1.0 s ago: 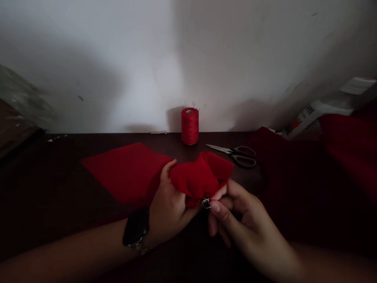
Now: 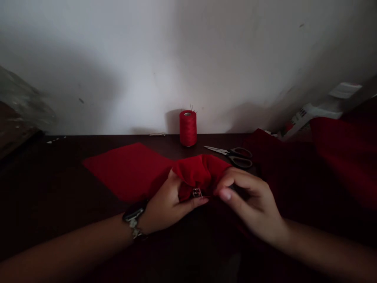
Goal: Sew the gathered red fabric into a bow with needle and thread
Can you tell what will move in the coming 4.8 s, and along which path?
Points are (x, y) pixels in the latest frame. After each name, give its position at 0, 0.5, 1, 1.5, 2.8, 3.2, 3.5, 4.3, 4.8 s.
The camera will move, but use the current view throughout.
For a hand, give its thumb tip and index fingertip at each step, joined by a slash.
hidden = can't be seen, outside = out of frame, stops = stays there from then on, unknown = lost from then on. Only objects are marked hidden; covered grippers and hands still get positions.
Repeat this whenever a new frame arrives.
right hand: (215, 188)/(216, 197) (209, 185)/(202, 185) (209, 189)/(204, 188) (215, 190)/(205, 184) (214, 192)/(209, 179) (218, 189)/(216, 184) (208, 195)/(210, 184) (205, 201)/(203, 194) (207, 188)/(208, 188)

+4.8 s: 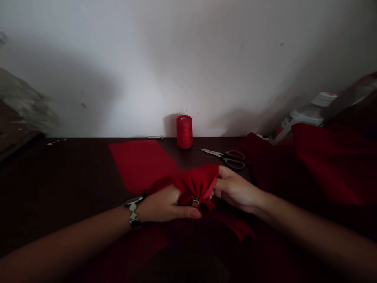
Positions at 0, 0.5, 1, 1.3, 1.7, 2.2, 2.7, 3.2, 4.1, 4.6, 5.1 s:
red fabric bow with metal clip: (196, 189) (194, 184) (192, 173) (193, 165) (194, 171) (191, 169) (188, 171) (190, 177) (184, 167) (192, 177) (193, 176)
left hand: (203, 215)/(205, 197) (202, 207)/(206, 193) (200, 187)/(200, 181) (200, 177)/(202, 171) (203, 197)/(204, 172) (200, 192)/(195, 185) (198, 194)/(198, 183) (201, 201)/(211, 187) (195, 185)/(200, 181) (202, 198)/(205, 185) (202, 198)/(203, 185)
right hand: (200, 187)/(201, 187) (205, 181)/(208, 183) (206, 174)/(204, 169) (202, 167)/(201, 163) (203, 172)/(203, 172) (241, 135)/(240, 145) (216, 171)/(220, 178) (209, 174)/(209, 182) (214, 166)/(206, 170) (203, 179)/(208, 182) (206, 173)/(211, 183)

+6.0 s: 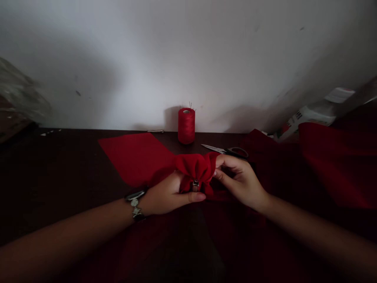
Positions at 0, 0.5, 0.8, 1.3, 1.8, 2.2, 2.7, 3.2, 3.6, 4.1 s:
right hand: (209, 171)/(214, 179) (211, 170)/(214, 178) (212, 169)/(214, 178) (210, 167)/(213, 176) (210, 167)/(212, 176) (213, 173)/(211, 177) (210, 174)/(209, 182) (210, 174)/(210, 182) (211, 174)/(208, 174) (211, 175)/(208, 179)

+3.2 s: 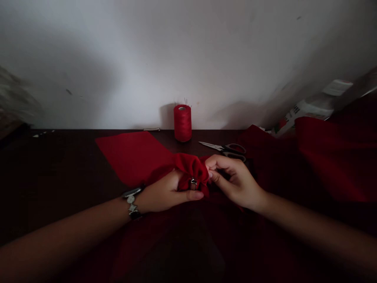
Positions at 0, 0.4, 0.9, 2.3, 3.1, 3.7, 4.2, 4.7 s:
red fabric bow with metal clip: (193, 172) (191, 167) (192, 169) (188, 162) (187, 163) (190, 171) (192, 173) (192, 174)
left hand: (203, 194)/(204, 181) (202, 188)/(201, 177) (201, 188)/(201, 176) (199, 181)/(202, 173) (197, 182)/(199, 182) (199, 188)/(196, 187) (195, 187)/(197, 182) (195, 185)/(198, 182)
right hand: (206, 172)/(207, 180) (207, 172)/(204, 172) (208, 172)/(204, 177) (217, 165)/(224, 170) (206, 178)/(206, 179) (203, 188)/(208, 195) (202, 190)/(206, 200) (200, 194)/(207, 201)

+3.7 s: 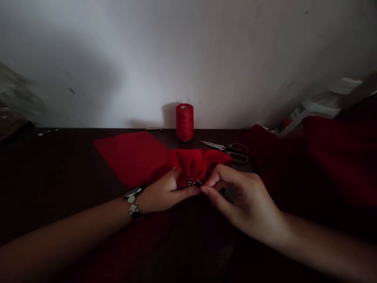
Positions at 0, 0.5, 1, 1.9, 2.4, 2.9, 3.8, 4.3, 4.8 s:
sewing needle: (200, 182) (198, 186) (198, 188) (205, 189) (201, 188) (203, 186) (202, 182) (198, 183) (197, 182)
left hand: (200, 188)/(198, 187) (197, 187)/(199, 181) (197, 185)/(200, 182) (195, 181)/(197, 181) (199, 180)/(199, 175) (193, 181)/(197, 165) (198, 178)/(198, 167) stops
right hand: (206, 188)/(210, 195) (204, 190)/(208, 200) (202, 194)/(209, 202) (199, 201)/(195, 190) (201, 199)/(193, 196) (205, 195)/(207, 206) (210, 194)/(210, 209) (207, 196)/(205, 210) (206, 193)/(204, 206)

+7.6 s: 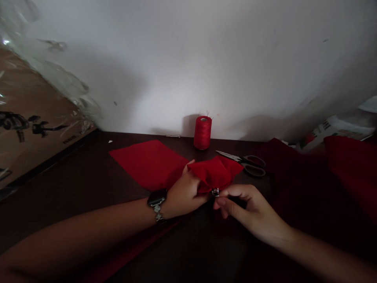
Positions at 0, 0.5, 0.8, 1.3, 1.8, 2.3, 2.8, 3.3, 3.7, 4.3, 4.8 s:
red fabric bow with metal clip: (213, 178) (214, 177) (214, 175) (219, 163) (219, 160) (218, 166) (219, 176) (220, 177) (217, 167) (210, 156) (212, 161)
sewing needle: (218, 193) (218, 193) hidden hidden hidden hidden hidden hidden hidden (260, 158) hidden
left hand: (214, 192)/(219, 181) (215, 194)/(221, 181) (216, 194)/(222, 175) (225, 179)/(219, 157) (224, 175)/(217, 170) (220, 179)/(214, 175) (218, 193)/(216, 187) (223, 193)/(223, 184) (224, 184)/(219, 178) (221, 170)/(219, 162) (221, 177)/(219, 167)
right hand: (216, 199)/(215, 211) (216, 199)/(215, 212) (216, 195)/(216, 208) (224, 177)/(225, 187) (224, 176)/(223, 188) (223, 181)/(221, 191) (228, 181)/(221, 187) (230, 178)/(225, 173) (236, 162)/(233, 163) (260, 151)/(260, 156) (245, 163)/(238, 169)

